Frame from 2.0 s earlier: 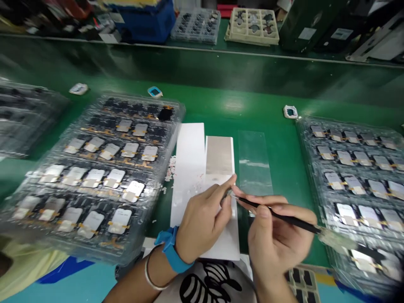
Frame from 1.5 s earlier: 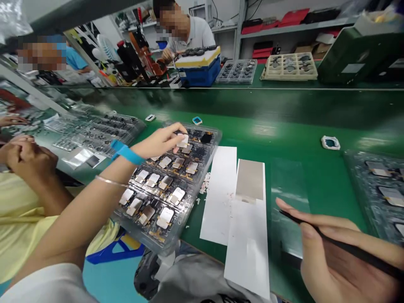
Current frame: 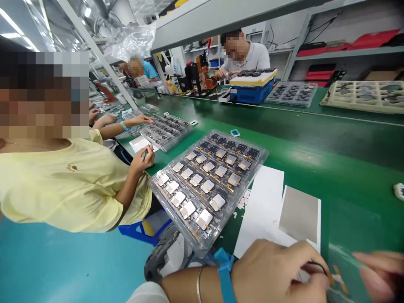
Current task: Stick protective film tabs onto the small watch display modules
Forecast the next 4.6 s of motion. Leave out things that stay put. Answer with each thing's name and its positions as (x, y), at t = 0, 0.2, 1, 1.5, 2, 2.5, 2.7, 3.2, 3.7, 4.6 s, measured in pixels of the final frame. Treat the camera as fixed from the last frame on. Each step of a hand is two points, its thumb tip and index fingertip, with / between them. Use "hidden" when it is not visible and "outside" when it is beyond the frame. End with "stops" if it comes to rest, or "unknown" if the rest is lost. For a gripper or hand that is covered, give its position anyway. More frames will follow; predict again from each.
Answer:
black tweezers with taped grip: hidden (346, 282) (295, 269) (330, 249) (323, 253) (345, 250) (344, 253) (340, 258) (340, 242) (378, 247)
watch display module with orange flex cable: (319, 271) (292, 234) (287, 240) (278, 229) (280, 236) (291, 241) (289, 242) (289, 241) (291, 242) (309, 265)
left hand: (324, 287)/(327, 272) (301, 242)/(301, 242) (293, 241)/(296, 242) (282, 229)/(284, 233) (283, 230)/(281, 233) (293, 242)/(290, 242) (290, 243)/(287, 242) (287, 237)/(285, 241) (293, 241)/(289, 242) (308, 269)/(318, 269)
right hand: (322, 257)/(304, 244) (320, 254)/(318, 245) (311, 251)/(294, 235) (313, 240)/(304, 242) (298, 242)/(305, 248) (303, 243)/(300, 256) (298, 243)/(297, 252) (300, 242)/(294, 248) (318, 236)/(306, 246) (345, 230)/(344, 239)

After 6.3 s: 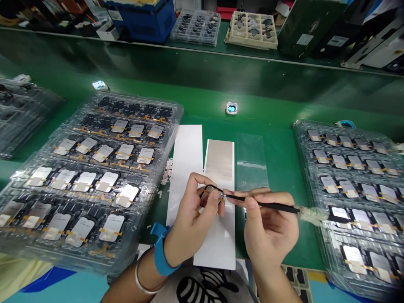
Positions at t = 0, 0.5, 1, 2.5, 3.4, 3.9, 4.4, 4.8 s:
black tweezers with taped grip: (285, 208) (275, 201) (275, 198) (321, 217) (298, 218) (330, 259) (313, 248) (310, 245)
watch display module with orange flex cable: (213, 194) (213, 194) (212, 194) (233, 213) (241, 230) (229, 207) (230, 201) (230, 201)
left hand: (217, 189)/(214, 191) (218, 197)/(214, 183) (214, 192)/(216, 190) (243, 216)/(243, 218) (247, 236)/(252, 234) (234, 208)/(251, 188) (232, 207)/(243, 178) (230, 204)/(240, 177)
right hand: (248, 197)/(257, 201) (245, 196)/(252, 199) (246, 191)/(253, 193) (286, 211)/(292, 210) (267, 211)/(270, 214) (271, 229)/(297, 238) (257, 218)/(279, 226) (254, 218)/(281, 225)

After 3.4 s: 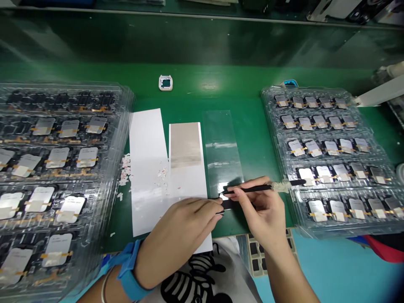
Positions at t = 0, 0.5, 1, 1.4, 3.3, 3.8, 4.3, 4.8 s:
black tweezers with taped grip: (264, 188) (276, 231) (262, 222) (261, 219) hidden (256, 192) (339, 230) outside
watch display module with orange flex cable: (97, 125) (97, 125) (97, 125) (97, 125) (97, 125) (73, 126) (235, 117) (376, 110)
watch display module with orange flex cable: (218, 210) (197, 192) (197, 187) (198, 186) (25, 129) outside (159, 108) (296, 103)
clear plastic tray of silver-backed modules: (41, 177) (41, 177) (41, 177) (41, 177) (66, 183) (25, 187) (183, 175) (319, 165)
left hand: (219, 216)/(225, 213) (197, 194)/(211, 169) (192, 194)/(201, 160) (192, 191)/(200, 160) outside outside unknown
right hand: (236, 188)/(239, 190) (226, 209)/(243, 217) (216, 201)/(229, 206) (215, 201)/(232, 204) unknown

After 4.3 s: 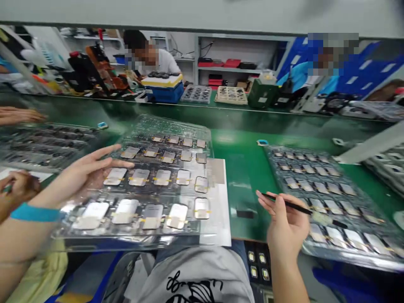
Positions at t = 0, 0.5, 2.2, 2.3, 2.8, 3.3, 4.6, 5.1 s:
black tweezers with taped grip: (303, 210) outside hidden hidden hidden (252, 178) (229, 198) (226, 199)
watch display module with orange flex cable: (246, 157) (333, 163) (321, 159) stops
watch display module with orange flex cable: (206, 149) (285, 156) (289, 157) stops
watch display module with orange flex cable: hidden (143, 214) (143, 214) (143, 214) (143, 215) (179, 205) (205, 187) (205, 187)
clear plastic tray of silver-backed modules: (206, 189) (324, 207) (290, 170) stops
right hand: (279, 196)/(282, 197) outside unknown

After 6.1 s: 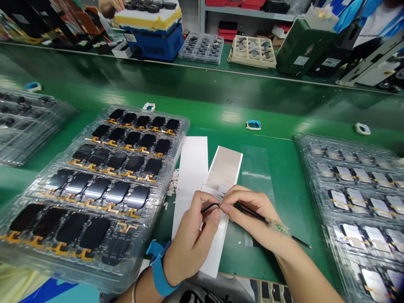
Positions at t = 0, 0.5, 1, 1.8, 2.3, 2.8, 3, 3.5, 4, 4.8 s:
black tweezers with taped grip: (268, 221) (267, 229) (265, 230) (252, 174) (256, 178) (262, 172) (300, 192) (281, 210) (278, 210) (311, 223)
watch display module with orange flex cable: (211, 210) (211, 212) (211, 209) (228, 214) (238, 216) (231, 212) (217, 203) (219, 207) (217, 208) (223, 213)
white backing sheet with grey film tabs: (217, 209) (217, 209) (217, 209) (222, 203) (223, 198) (222, 203) stops
small grey film tab: hidden hidden hidden (213, 183) (214, 184) (222, 182) (234, 196) (222, 207) (221, 208) (234, 217)
left hand: (216, 208)/(218, 210) (213, 207)/(216, 210) (217, 206)/(216, 207) (230, 224)/(239, 207) (232, 217)/(239, 215) (232, 216)/(238, 213) (219, 201)/(221, 202) (213, 199)/(220, 202) (216, 198)/(217, 203) (233, 207)/(231, 216)
right hand: (221, 205)/(221, 215) (221, 205)/(221, 213) (220, 204)/(222, 212) (228, 174)/(237, 176) (231, 179)/(234, 181) (241, 173)/(247, 175) (264, 189)/(272, 191) (248, 203)/(259, 208) (248, 203)/(256, 208) (278, 216)/(283, 216)

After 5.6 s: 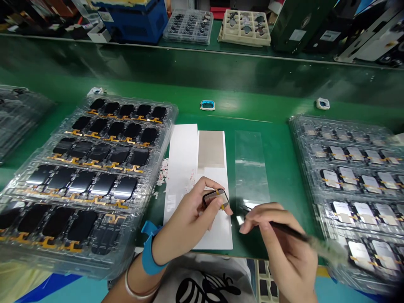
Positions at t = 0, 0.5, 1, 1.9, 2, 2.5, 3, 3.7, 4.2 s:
black tweezers with taped grip: (303, 237) (303, 239) (286, 240) (278, 233) (275, 227) (277, 237) (278, 228) (277, 244) (278, 251)
watch display module with orange flex cable: (216, 199) (216, 199) (214, 199) (210, 198) (210, 198) (209, 196) (214, 200) (220, 216) (227, 203)
small grey film tab: (222, 199) (221, 198) (211, 203) (207, 201) (208, 201) (206, 200) (211, 202) hidden hidden
left hand: (224, 194)/(222, 195) (221, 201)/(219, 190) (221, 204)/(217, 192) (217, 202)/(210, 191) (217, 202)/(211, 192) (216, 199)/(208, 188) (221, 206)/(216, 192) (222, 219)/(231, 212) (223, 210)/(229, 213)
right hand: (259, 221)/(254, 222) (270, 216)/(279, 213) (254, 215)/(258, 222) (250, 210)/(252, 218) (249, 208)/(252, 215) (252, 216)/(255, 224) (249, 207)/(256, 214) (235, 216)/(235, 225) (234, 217)/(239, 226)

